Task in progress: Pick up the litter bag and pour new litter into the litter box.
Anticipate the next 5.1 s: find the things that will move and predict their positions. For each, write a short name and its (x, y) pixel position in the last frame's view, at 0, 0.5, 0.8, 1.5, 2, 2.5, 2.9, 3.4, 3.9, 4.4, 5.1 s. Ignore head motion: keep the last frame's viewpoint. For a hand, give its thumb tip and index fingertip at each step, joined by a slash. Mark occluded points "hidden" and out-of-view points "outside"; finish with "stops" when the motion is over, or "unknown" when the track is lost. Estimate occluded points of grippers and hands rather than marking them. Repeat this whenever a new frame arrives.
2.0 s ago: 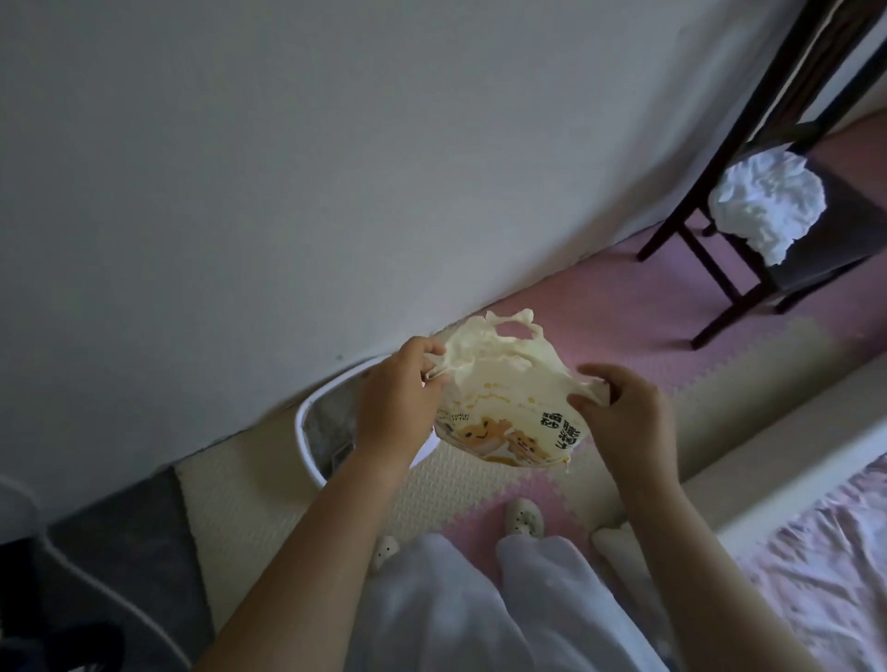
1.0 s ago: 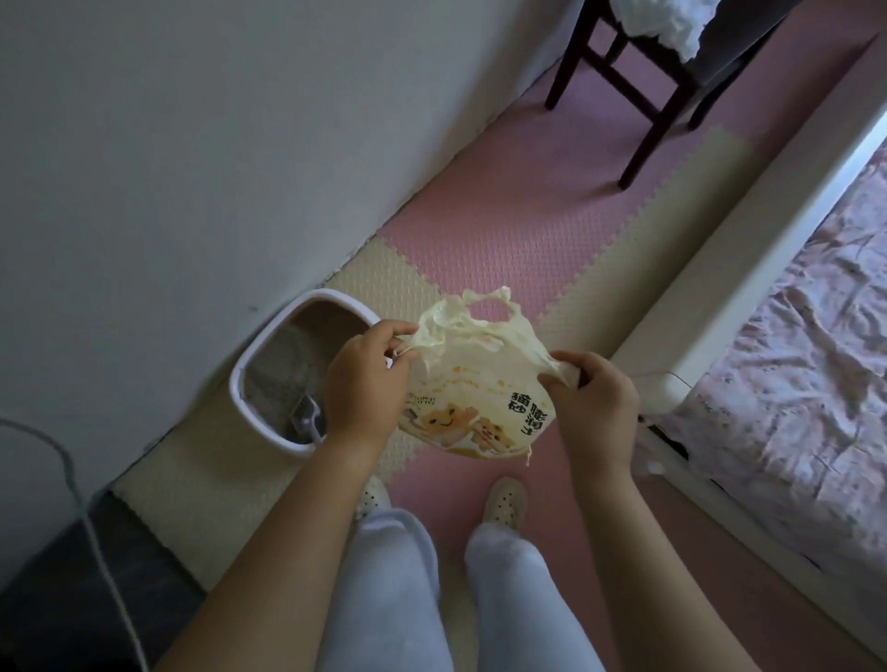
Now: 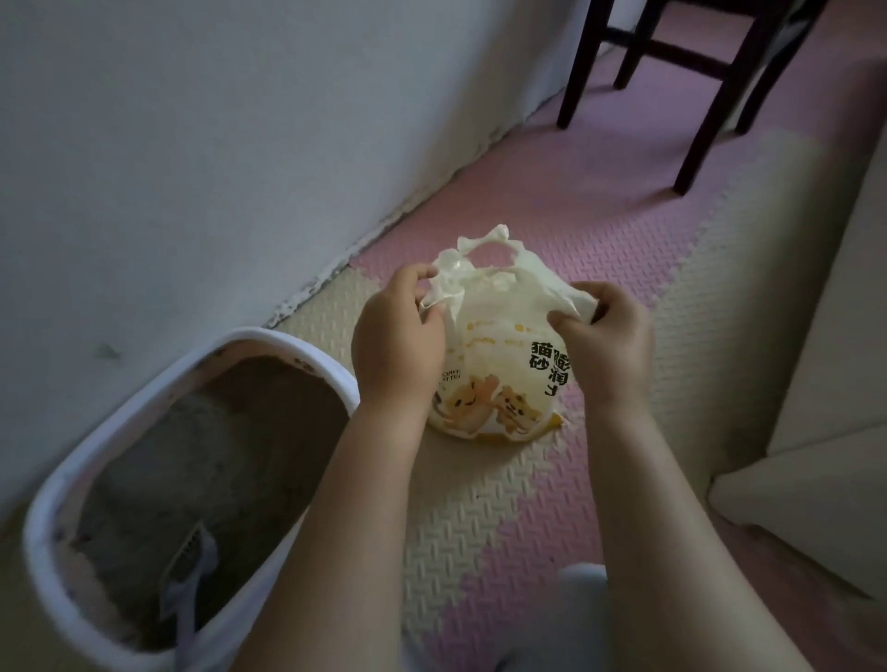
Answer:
yellow and cream cat litter bag: (499, 349) (523, 358) (516, 378) (470, 368) (437, 398) (440, 392) (443, 387) (419, 379) (429, 414) (425, 417) (409, 419)
left hand: (437, 299)/(434, 265) (499, 305)/(510, 239) (544, 320)/(557, 260) (459, 304)/(453, 316) (480, 338)/(489, 293) (450, 344)/(445, 351) (440, 332)/(441, 337) (443, 341)/(420, 295) (460, 348)/(467, 312) (439, 351)/(440, 344) (422, 358)/(419, 343)
right hand: (555, 317)/(561, 290) (558, 324)/(559, 344) (533, 319)/(545, 339) (511, 351)/(510, 343) (472, 352)/(470, 360) (454, 367)/(462, 363) (489, 404)/(489, 404) (488, 360)/(488, 382) (474, 361)/(480, 384) (455, 367)/(455, 368) (520, 391)/(519, 396)

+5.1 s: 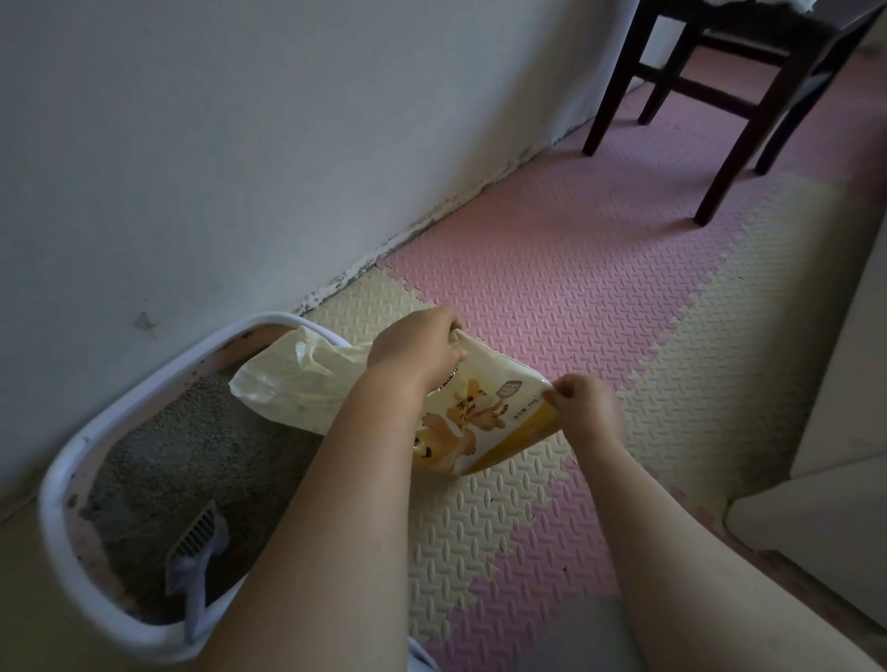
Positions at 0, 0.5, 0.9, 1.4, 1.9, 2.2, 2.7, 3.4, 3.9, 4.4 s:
yellow and cream cat litter bag: (441, 405) (439, 405) (451, 405) (449, 381) (427, 385) (441, 372) (434, 376) (409, 374) (421, 384) (437, 375)
left hand: (463, 343)/(460, 329) (467, 352)/(471, 289) (488, 323)/(475, 336) (481, 305)/(476, 315) (420, 305)/(419, 272) (373, 300)/(378, 278) (372, 309)/(375, 294) (387, 260)/(392, 306) (382, 311)/(401, 320) (387, 307)/(405, 316)
right hand: (549, 388)/(547, 394) (503, 352)/(500, 356) (491, 332)/(494, 332) (519, 350)/(592, 279) (509, 341)/(502, 336) (507, 329)/(510, 336) (479, 325)/(489, 346) (443, 322)/(433, 332) (450, 339)/(449, 346) (505, 387)/(500, 386)

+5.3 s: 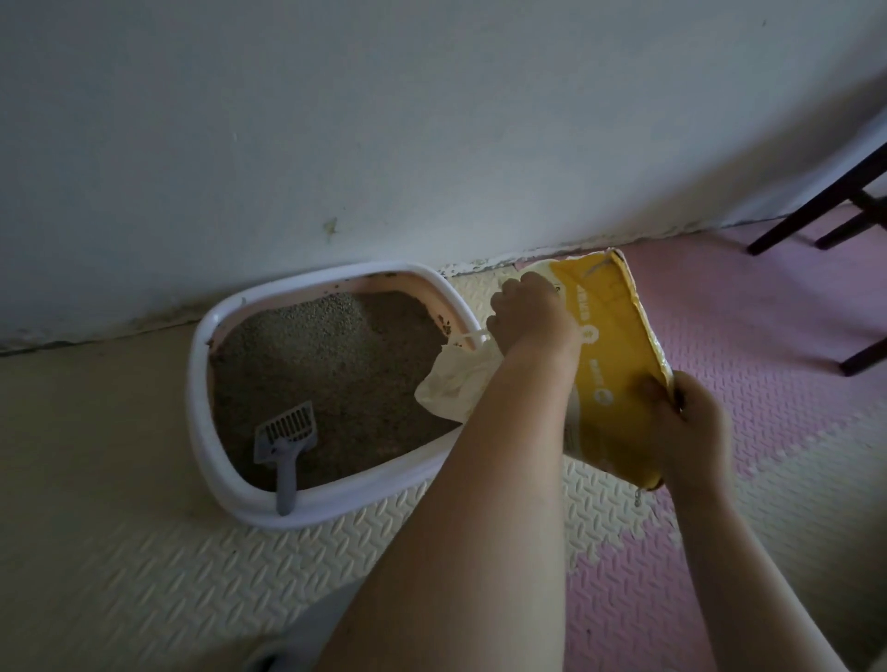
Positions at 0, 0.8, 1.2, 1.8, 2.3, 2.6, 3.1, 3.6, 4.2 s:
yellow and cream cat litter bag: (582, 371) (555, 357) (544, 357) (540, 357) (541, 358) (543, 359) (562, 391) (597, 450) (602, 468)
left hand: (541, 312)/(532, 289) (522, 348)/(478, 313) (529, 391)/(475, 347) (540, 400)/(471, 352) (546, 406)/(471, 353) (548, 406)/(473, 351) (503, 359)/(513, 334) (563, 392)/(570, 388) (576, 392)/(592, 390)
right hand: (649, 390)/(654, 416) (650, 371)/(645, 389) (636, 361)/(630, 375) (634, 360)/(620, 369) (637, 360)/(623, 369) (637, 361)/(624, 368) (670, 426)/(668, 431) (686, 446)/(755, 424) (575, 399)/(571, 389)

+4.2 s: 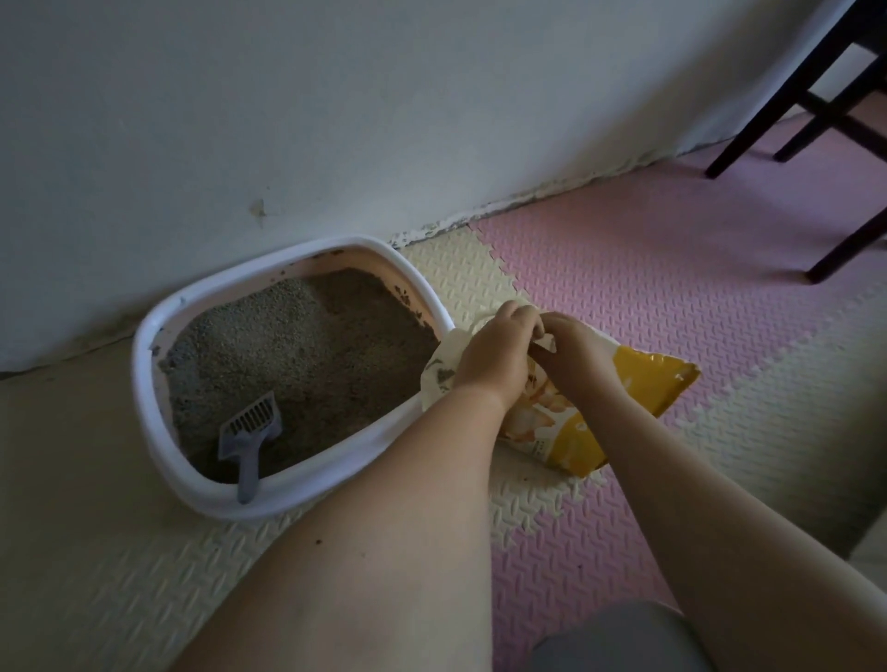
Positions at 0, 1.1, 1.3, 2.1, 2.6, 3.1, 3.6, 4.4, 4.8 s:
yellow and cream cat litter bag: (557, 405) (582, 393) (612, 382) (636, 331) (640, 289) outside hidden hidden outside
left hand: (518, 332)/(535, 328) (492, 351)/(488, 355) (534, 309)/(523, 312) (563, 215)/(539, 233) (589, 232)/(567, 233) outside unknown
right hand: (524, 342)/(520, 333) (624, 348)/(615, 348) (675, 320)/(664, 319) (768, 306)/(756, 313) (751, 257)/(754, 254) outside unknown

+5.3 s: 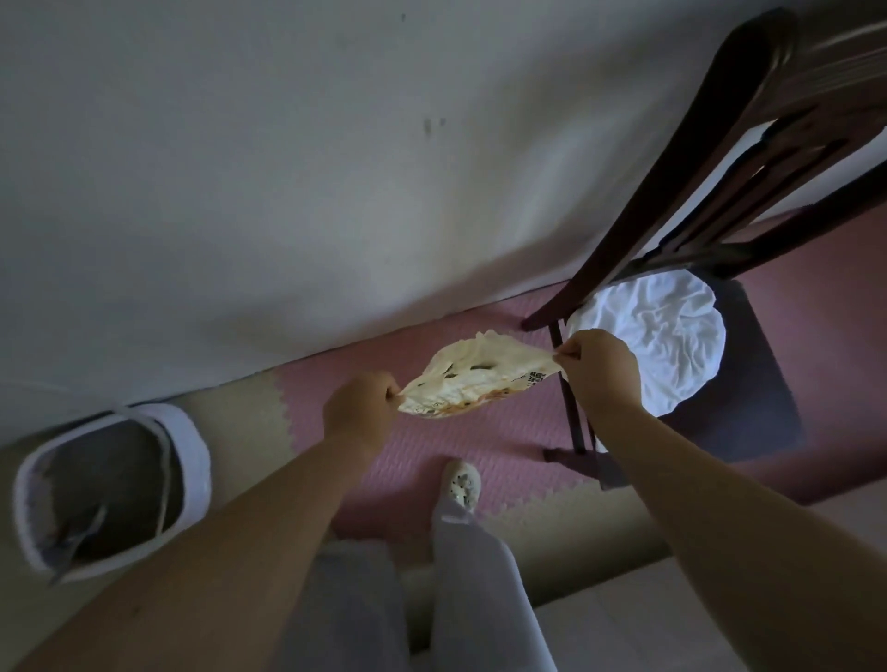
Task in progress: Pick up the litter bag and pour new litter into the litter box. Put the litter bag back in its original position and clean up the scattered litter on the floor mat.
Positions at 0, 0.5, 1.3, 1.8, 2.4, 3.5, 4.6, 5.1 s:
yellow and cream cat litter bag: (475, 374) (471, 350) (466, 335) stops
left hand: (398, 392)/(395, 400) (417, 360)/(416, 365) (424, 352)/(421, 347) (67, 268)/outside unknown
right hand: (562, 354)/(558, 356) (542, 324)/(534, 325) (510, 332)/(507, 326) (127, 258)/(112, 142) unknown

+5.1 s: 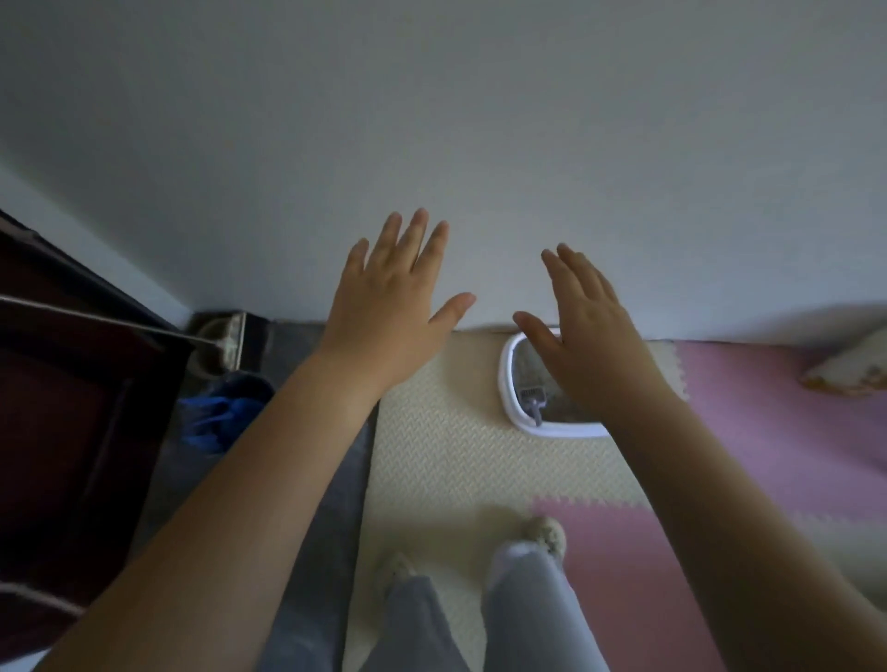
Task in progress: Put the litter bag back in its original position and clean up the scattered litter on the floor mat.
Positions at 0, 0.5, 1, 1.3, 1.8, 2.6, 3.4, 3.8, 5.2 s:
left hand: (468, 291)/(438, 216) (516, 359)/(486, 296) (461, 353)/(441, 311) (448, 389)/(432, 359) (456, 432)/(451, 411) (455, 441)/(453, 421) (467, 455)/(470, 435) (461, 457)/(465, 439) (485, 469)/(492, 453)
right hand: (515, 308)/(548, 247) (586, 344)/(606, 291) (506, 341)/(536, 304) (475, 382)/(499, 353) (475, 432)/(486, 410) (481, 450)/(492, 434) (504, 468)/(512, 455) (505, 458)/(507, 457) (526, 473)/(526, 473)

